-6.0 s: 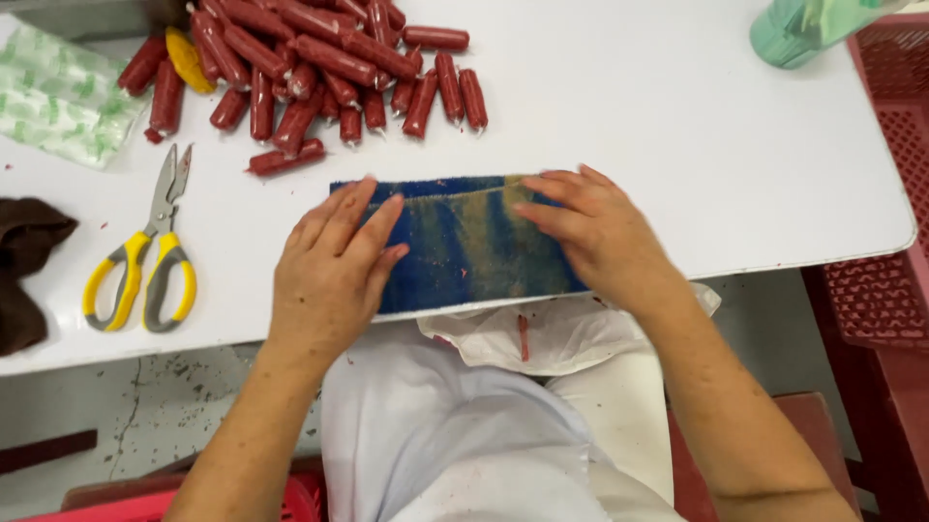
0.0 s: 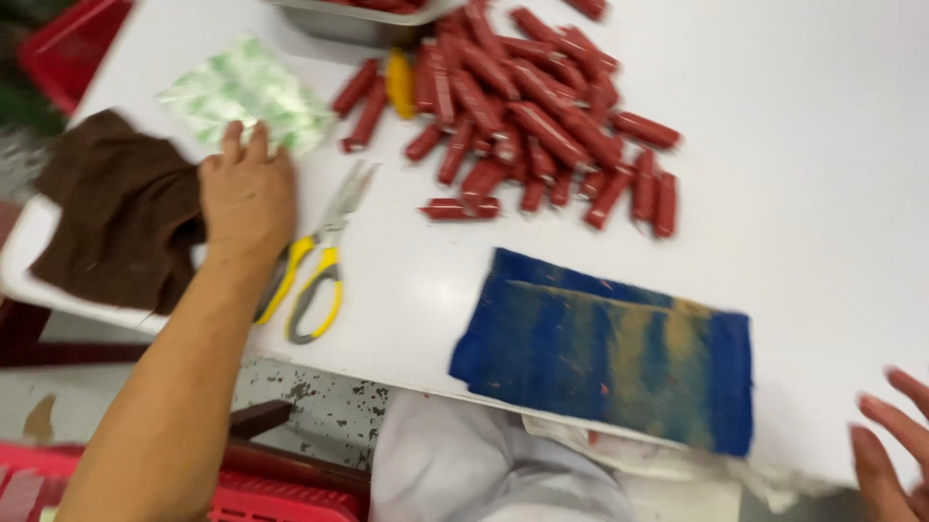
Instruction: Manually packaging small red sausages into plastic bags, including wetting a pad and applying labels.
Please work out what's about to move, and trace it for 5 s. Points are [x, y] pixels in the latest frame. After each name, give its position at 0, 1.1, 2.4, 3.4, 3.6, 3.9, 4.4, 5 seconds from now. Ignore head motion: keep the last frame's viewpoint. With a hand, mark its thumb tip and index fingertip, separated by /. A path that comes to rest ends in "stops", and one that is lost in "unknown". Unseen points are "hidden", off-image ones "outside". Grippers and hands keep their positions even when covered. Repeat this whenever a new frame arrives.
clear plastic bag: hidden [731, 434] [725, 335] [739, 326] [746, 329] [744, 330] [742, 320] [747, 329]
bunch of small red sausages: hidden hidden hidden [581, 304] [602, 319] [588, 331] [611, 323] [613, 329]
left hand: [282, 172]/[281, 158] [625, 512]/[666, 344] [619, 283]/[658, 242] [611, 343]/[597, 269] [631, 368]/[629, 310] [552, 163]/[569, 140] [643, 368]/[652, 319] [642, 247]/[658, 216]
right hand: [856, 441]/[856, 406] [738, 463]/[811, 372] [682, 385]/[676, 375] [700, 382]/[675, 365] [691, 374]/[681, 360] [716, 374]/[676, 367] [709, 380]/[680, 369] [712, 374]/[684, 367]

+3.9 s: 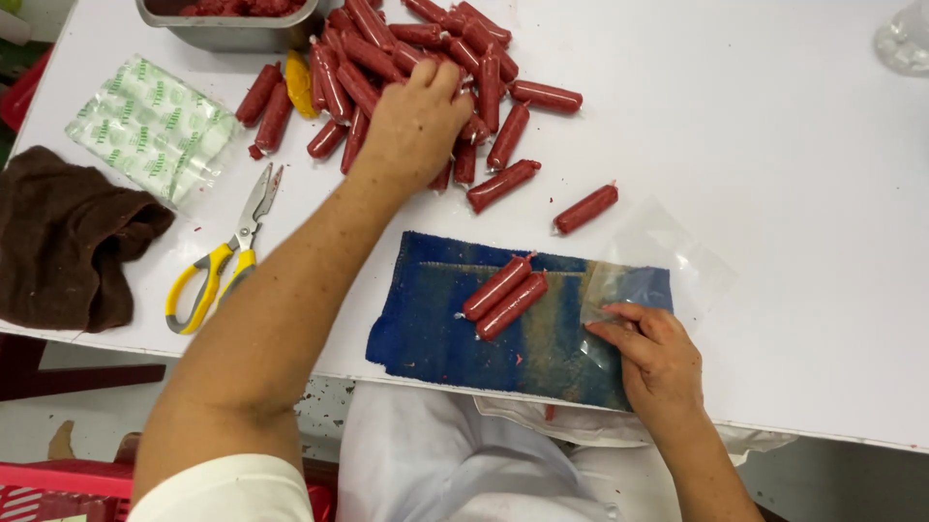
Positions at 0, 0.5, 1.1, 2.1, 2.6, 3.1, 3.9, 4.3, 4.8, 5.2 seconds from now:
clear plastic bag: [653, 278] [650, 269] [655, 277] [642, 269] [646, 279] [661, 294] [564, 285] [558, 293] [542, 289] [536, 304]
bunch of small red sausages: [504, 297] [518, 286] [515, 292] [539, 346] [567, 358] [569, 345] [577, 278] [572, 284] [552, 278] [551, 295]
left hand: [447, 133]/[462, 108] [536, 325]/[536, 275] [532, 205]/[544, 172] [524, 386]/[559, 290] [561, 386]/[590, 320] [583, 367]/[573, 318] [546, 342]/[560, 269] [544, 323]/[557, 292] [543, 331]/[532, 323] [459, 302]/[459, 281]
right hand: [632, 327]/[591, 324] [625, 333]/[593, 325] [627, 327]/[596, 322] [642, 357]/[600, 291] [620, 364]/[581, 297] [584, 377]/[547, 316] [623, 316]/[610, 284] [618, 296]/[621, 283] [574, 320]/[579, 295] [578, 318]/[588, 281]

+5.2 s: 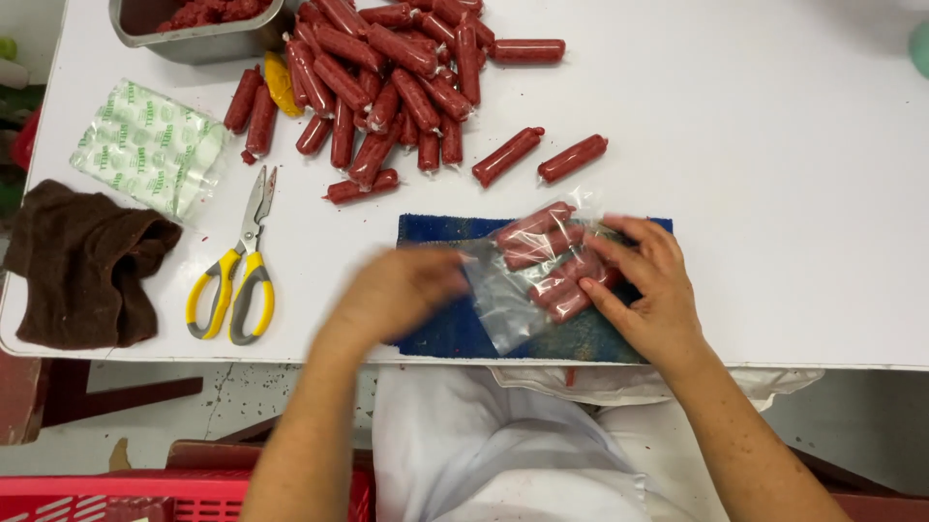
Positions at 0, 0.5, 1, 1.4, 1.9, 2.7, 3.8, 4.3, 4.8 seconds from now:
clear plastic bag: [540, 270] [530, 269] [534, 271] [533, 268] [548, 261] [575, 255] [537, 277] [554, 272] [599, 275]
bunch of small red sausages: [556, 258] [556, 258] [556, 258] [556, 258] [565, 249] [584, 236] [542, 251] [556, 256] [607, 261]
small red sausage: [373, 152] [365, 161] [437, 331] [482, 299] [535, 269] [584, 240] [544, 253] [555, 253] [604, 262]
left hand: [464, 276]/[462, 257] [376, 207]/[362, 166] [424, 343]/[416, 320] [465, 325]/[458, 295] [489, 302]/[480, 289] [505, 285]/[498, 279] [520, 317]/[528, 288] [563, 303]/[537, 269] [548, 264]/[548, 260]
right hand: [583, 278]/[589, 239] [584, 277]/[581, 229] [590, 278]/[589, 228] [593, 273]/[588, 225] [648, 217]/[630, 173] [571, 302]/[542, 266] [582, 330]/[569, 316] [555, 353]/[553, 345] [535, 364]/[528, 335]

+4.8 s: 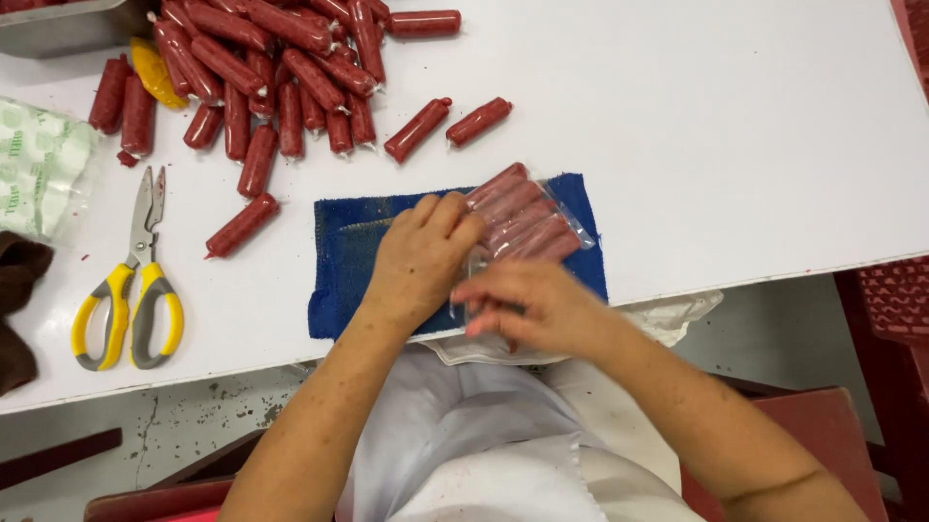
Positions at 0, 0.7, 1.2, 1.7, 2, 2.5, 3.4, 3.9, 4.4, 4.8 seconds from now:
clear plastic bag: [520, 235] [492, 241] [467, 253] [467, 253] [467, 253] [467, 253] [467, 253] [467, 253] [469, 252] [497, 250]
bunch of small red sausages: [525, 220] [514, 239] [505, 253] [505, 253] [505, 253] [505, 253] [505, 253] [505, 253] [502, 250] [515, 248]
small red sausage: [523, 222] [512, 239] [504, 251] [504, 251] [504, 251] [504, 251] [504, 251] hidden hidden hidden
green paper label: hidden hidden hidden hidden hidden hidden hidden [415, 144] [410, 252] [501, 246]
left hand: [472, 232]/[471, 228] [476, 278]/[395, 169] [386, 293]/[334, 225] [437, 219]/[440, 169] [375, 197]/[370, 197] [374, 324]/[351, 258] [331, 303]/[323, 286] [394, 223]/[350, 174] [404, 263]/[401, 258] [486, 255]/[488, 250]
right hand: [469, 328]/[459, 300] [472, 316]/[485, 196] [496, 185]/[501, 95] [450, 155]/[443, 128] [467, 210]/[463, 184] [511, 89]/[501, 55] outside [418, 144]/[426, 133] [501, 316]/[493, 185] [503, 324]/[489, 190]

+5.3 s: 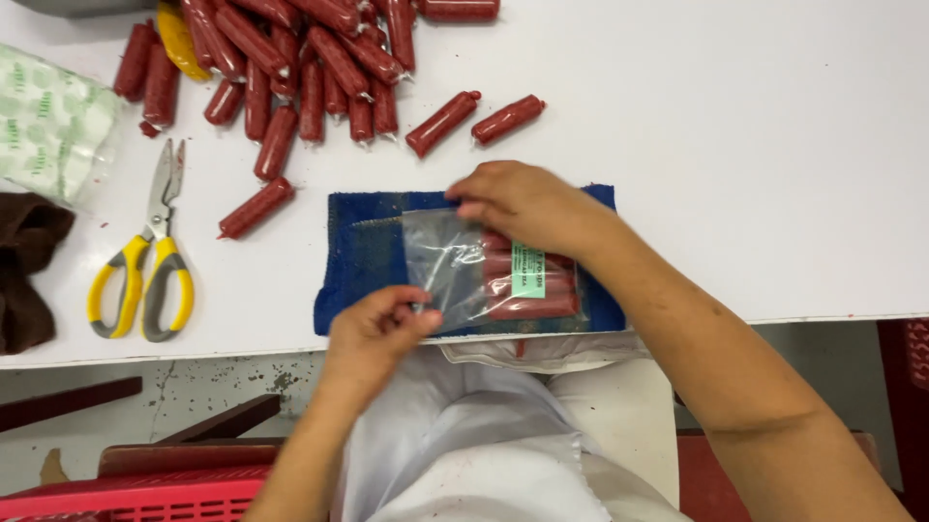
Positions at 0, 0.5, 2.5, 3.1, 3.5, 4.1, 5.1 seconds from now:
clear plastic bag: [493, 267] [523, 317] hidden outside stops
bunch of small red sausages: [531, 273] [543, 286] hidden outside stops
green paper label: [528, 270] hidden hidden outside stops
clear plastic bag: hidden hidden hidden [95, 147] [477, 351] [608, 223] [618, 214]
pair of small red sausages: [475, 122] [475, 122] [475, 122] [475, 122] [475, 122] [475, 122] [481, 267]
left hand: [438, 320]/[423, 300] [467, 351]/[435, 249] [118, 161]/[89, 155] [130, 171]/[101, 165] [485, 390]/[490, 394] [562, 197]/[531, 163] [460, 252]/[460, 203]
right hand: [457, 212]/[449, 195] [615, 297]/[581, 295] [708, 183]/[703, 146] [571, 357]/[543, 338] [472, 452]/[492, 299] [623, 206]/[731, 139] [610, 270]/[593, 281]

